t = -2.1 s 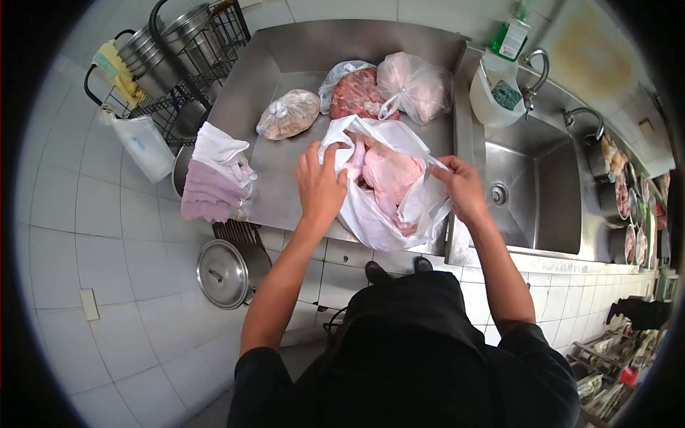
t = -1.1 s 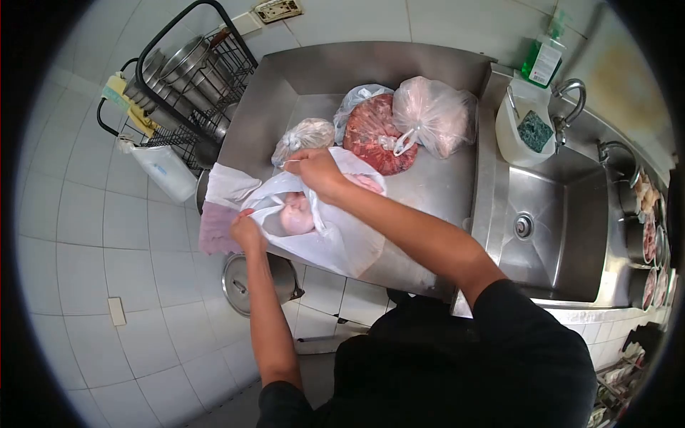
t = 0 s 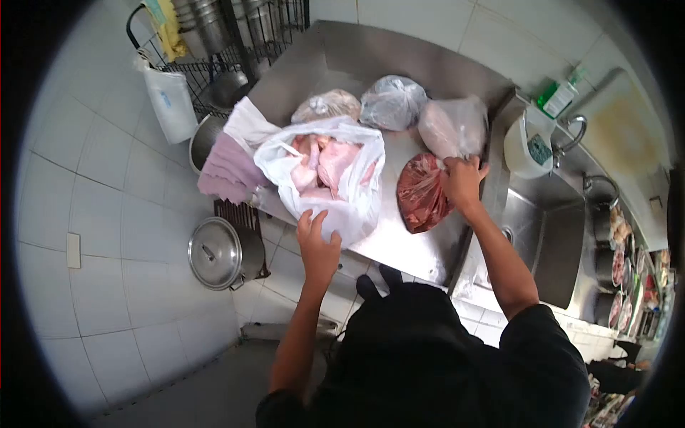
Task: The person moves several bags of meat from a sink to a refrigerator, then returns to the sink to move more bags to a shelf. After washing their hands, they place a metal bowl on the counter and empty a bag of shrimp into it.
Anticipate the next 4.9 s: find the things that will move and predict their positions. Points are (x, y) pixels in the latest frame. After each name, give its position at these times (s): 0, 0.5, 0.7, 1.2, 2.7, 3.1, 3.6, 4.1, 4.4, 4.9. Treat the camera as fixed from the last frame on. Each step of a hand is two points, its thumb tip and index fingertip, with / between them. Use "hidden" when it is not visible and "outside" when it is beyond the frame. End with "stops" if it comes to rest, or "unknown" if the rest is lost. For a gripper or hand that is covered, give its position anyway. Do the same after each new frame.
clear bag of red meat: (424, 192) (442, 197) (442, 197) (432, 198) (421, 393) hidden hidden hidden hidden hidden
left hand: (333, 235)/(324, 214) (286, 212)/(280, 209) (251, 210)/(248, 211) (251, 240)/(244, 238) (430, 393)/(430, 384) outside/(305, 421) (420, 384)/(422, 374) (395, 390)/(390, 386) (403, 344)/(401, 341) (497, 260)/(491, 258)
right hand: (448, 172)/(448, 164) (483, 170)/(480, 161) (476, 170)/(481, 162) (457, 191)/(462, 189) (413, 394)/(415, 393) (338, 419)/(323, 411) (419, 358)/(414, 347) (424, 362)/(416, 354) (520, 238)/(516, 228) (583, 197)/(587, 190)

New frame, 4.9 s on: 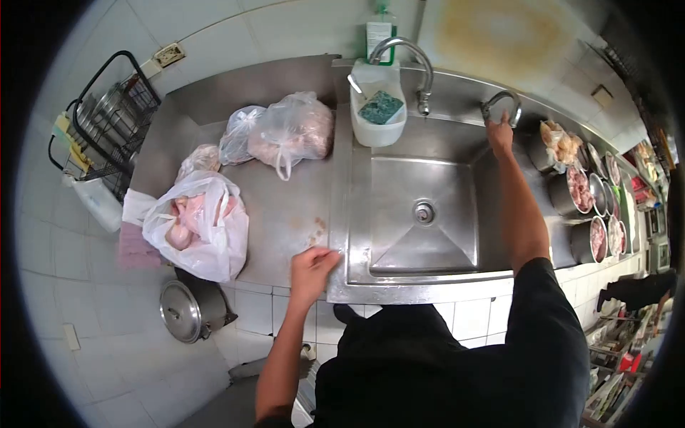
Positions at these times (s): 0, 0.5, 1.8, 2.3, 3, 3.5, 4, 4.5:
clear bag of pale pink meat: (291, 131) (291, 131) (295, 143) (286, 223) (277, 246) (277, 270) (271, 281) (272, 301)
left hand: (338, 256)/(335, 255) (463, 202)/(462, 200) (300, 179)/(299, 173) (289, 270)/(288, 268) (285, 287)/(256, 270) (259, 283)/(266, 276) (255, 299)/(273, 286) (271, 314)/(275, 305)
right hand: (484, 130)/(489, 120) (473, 177)/(471, 175) (477, 166)/(476, 167) (318, 249)/(301, 222) (293, 240)/(287, 237) (274, 259)/(270, 264) (244, 281)/(241, 282) (217, 314)/(212, 314)

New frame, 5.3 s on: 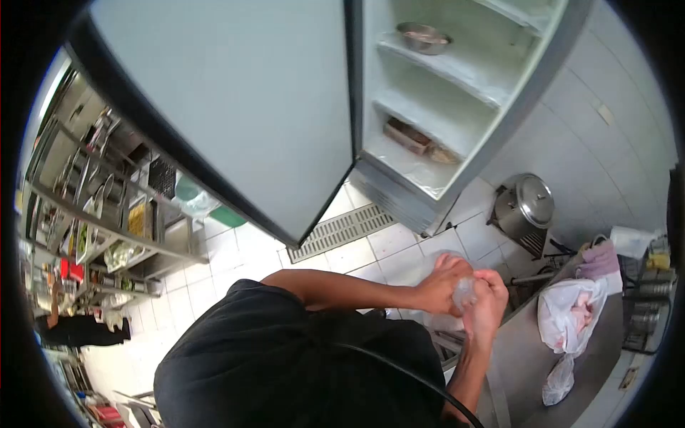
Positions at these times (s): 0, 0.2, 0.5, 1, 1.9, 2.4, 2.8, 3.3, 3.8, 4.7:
clear bag of pale pink meat: (444, 291) (369, 265) (287, 260) (338, 245) (390, 213) (429, 170) (428, 169) (429, 165) (430, 168) (430, 171)
left hand: (461, 312)/(476, 275) (400, 278)/(406, 255) (323, 251)/(322, 244) (340, 222)/(341, 219) (386, 196)/(385, 194) (388, 210)/(381, 198) (353, 240)/(347, 235) (359, 241)/(353, 236) (353, 243)/(348, 237) (350, 244)/(344, 238)
right hand: (477, 279)/(478, 275) (394, 255)/(394, 247) (304, 225)/(302, 218) (371, 247)/(365, 247) (402, 224)/(388, 213) (424, 178)/(415, 184) (424, 171)/(418, 176) (421, 159)/(432, 156) (426, 160)/(430, 161) (441, 171)/(448, 171)

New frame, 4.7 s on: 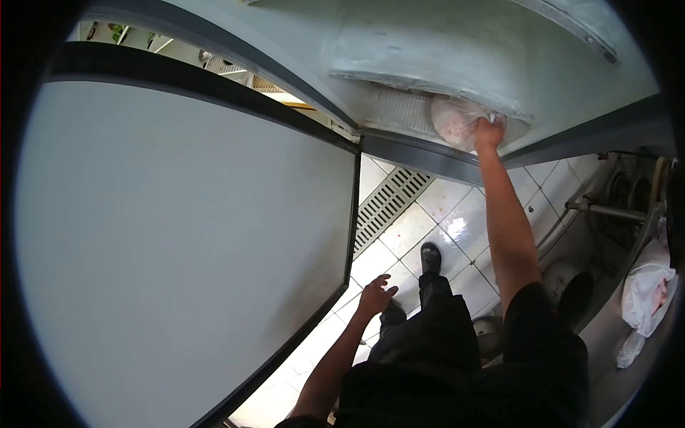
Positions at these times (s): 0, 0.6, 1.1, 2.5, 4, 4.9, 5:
clear bag of pale pink meat: (464, 121) (435, 223) outside outside outside outside outside
left hand: (397, 289)/(388, 276) (400, 236)/(422, 227) (467, 411)/(511, 381) unknown
right hand: (481, 119)/(490, 111) (454, 231)/(448, 213) outside outside outside outside outside

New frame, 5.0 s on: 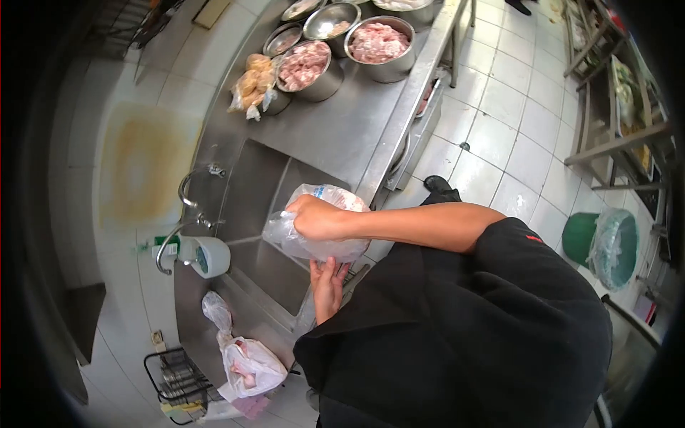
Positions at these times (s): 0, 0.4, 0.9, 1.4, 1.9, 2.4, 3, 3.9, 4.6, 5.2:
clear bag of pale pink meat: (323, 224) (310, 242) (316, 240) (309, 241) (310, 225) (297, 281) (263, 292) (299, 306) (294, 308) hidden
left hand: (332, 259)/(318, 248) (343, 246)/(273, 241) (322, 222)/(304, 220) (316, 221)/(310, 224) (283, 232)/(277, 226) (270, 291)/(258, 296) (253, 311)/(242, 301) (276, 317)/(261, 315) (265, 318)/(255, 318) unknown
right hand: (301, 222)/(296, 228) (295, 242)/(290, 243) (300, 251)/(289, 242) (320, 249)/(304, 230) (312, 92)/(306, 79) unknown

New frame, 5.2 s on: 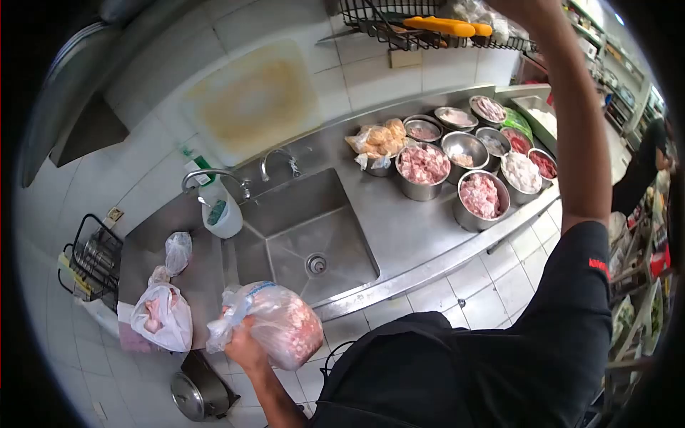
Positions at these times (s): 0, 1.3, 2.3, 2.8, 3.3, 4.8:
clear bag of pale pink meat: hidden (248, 309) (214, 344) (210, 356) (199, 373) (38, 273)

